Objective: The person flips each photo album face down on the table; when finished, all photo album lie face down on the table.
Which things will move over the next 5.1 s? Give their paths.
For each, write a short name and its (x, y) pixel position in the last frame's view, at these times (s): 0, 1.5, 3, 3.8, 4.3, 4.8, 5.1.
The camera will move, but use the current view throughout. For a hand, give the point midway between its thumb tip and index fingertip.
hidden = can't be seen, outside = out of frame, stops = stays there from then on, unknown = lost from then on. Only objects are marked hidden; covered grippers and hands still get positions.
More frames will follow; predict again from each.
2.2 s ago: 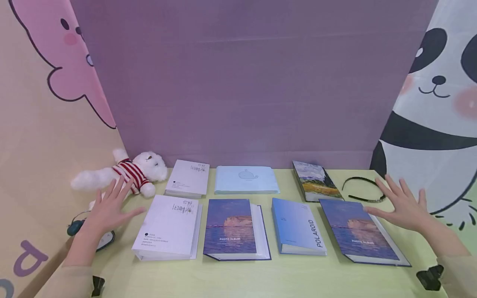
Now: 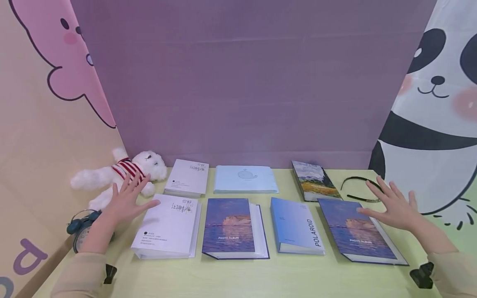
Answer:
landscape painting photo album: (316, 180) (316, 180) (311, 179) (309, 180) (308, 180) (306, 176) (302, 172)
left hand: (167, 186) (253, 169) (306, 185) (306, 189) (307, 189) (306, 183) (305, 180)
right hand: (367, 193) (338, 178) (320, 188) (316, 191) (316, 190) (316, 181) (314, 176)

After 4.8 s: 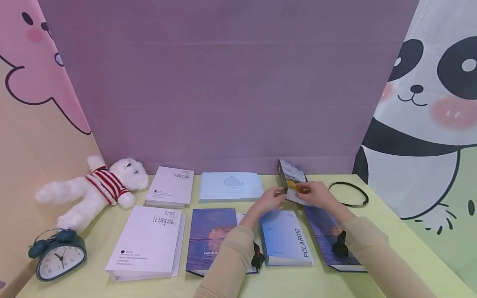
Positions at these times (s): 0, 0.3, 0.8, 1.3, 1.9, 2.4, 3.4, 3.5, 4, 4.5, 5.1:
left hand: (293, 190) (292, 186) (291, 181) (296, 186) (303, 192) (300, 198) (296, 199) (297, 201) (298, 198) (288, 179) (243, 171)
right hand: (303, 188) (301, 183) (297, 175) (308, 173) (317, 174) (320, 183) (318, 193) (319, 193) (320, 192) (304, 177) (269, 176)

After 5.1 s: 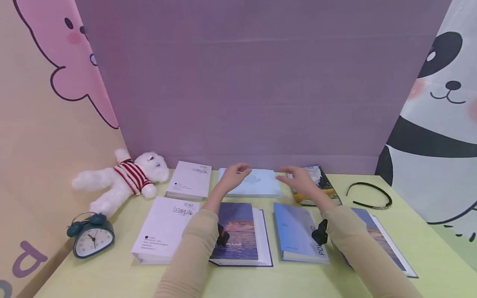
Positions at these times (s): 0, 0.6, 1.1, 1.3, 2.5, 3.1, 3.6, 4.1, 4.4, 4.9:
pale blue whale photo album: (251, 182) (251, 182) (251, 182) (251, 182) (249, 182) (249, 180) (250, 181) (249, 181) (249, 182) (240, 178)
left hand: (260, 167) (231, 174) (229, 182) (230, 184) (226, 180) (229, 175) (229, 176) (228, 179) (229, 178) (232, 176)
right hand: (285, 173) (265, 176) (251, 175) (244, 178) (238, 192) (237, 188) (238, 182) (234, 186) (237, 182) (241, 166)

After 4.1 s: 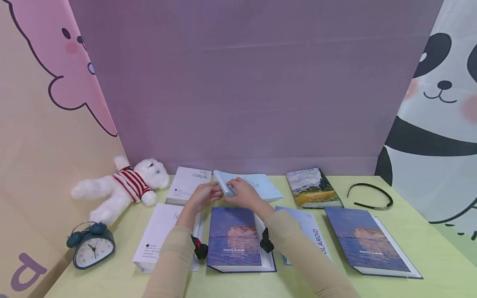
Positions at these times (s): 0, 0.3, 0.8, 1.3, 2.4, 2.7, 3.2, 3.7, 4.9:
pale blue whale photo album: (250, 185) (250, 185) (241, 182) (240, 178) (243, 168) (246, 174) (248, 186) (249, 190) (252, 192)
left hand: (229, 183) (229, 182) (232, 180) (237, 184) (238, 186) (238, 189) (237, 192) (238, 193) (240, 197)
right hand: (235, 190) (237, 186) (241, 170) (242, 160) (263, 150) (273, 157) (281, 175) (285, 183) (283, 198)

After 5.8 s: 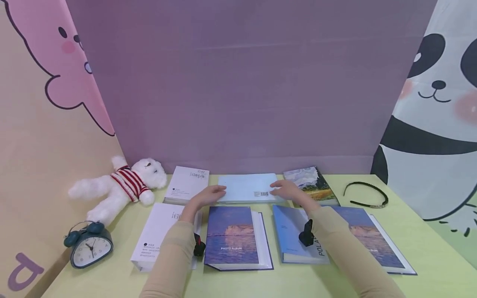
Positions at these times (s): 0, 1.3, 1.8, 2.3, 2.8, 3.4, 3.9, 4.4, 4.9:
left hand: (235, 187) (196, 177) (183, 180) (180, 189) unknown
right hand: (278, 187) (227, 179) (212, 186) (208, 192) (209, 200) (207, 196) (202, 189) (195, 184) (199, 175)

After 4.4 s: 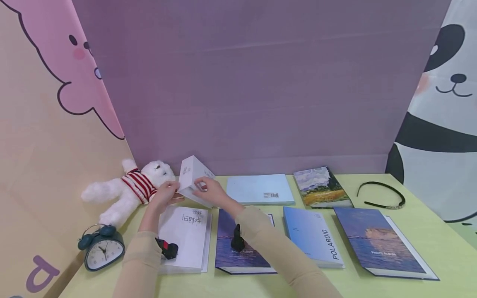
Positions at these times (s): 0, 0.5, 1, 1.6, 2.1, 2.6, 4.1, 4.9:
small white photo album: (197, 180) (196, 180) (202, 177) (213, 176) (211, 177) (202, 184) stops
left hand: (192, 183) (193, 178) (204, 176) (214, 180) (212, 183) (207, 189) (210, 197) (206, 187)
right hand: (204, 186) (207, 177) (217, 173) (228, 175) (225, 175) (221, 185) (223, 192) (227, 185)

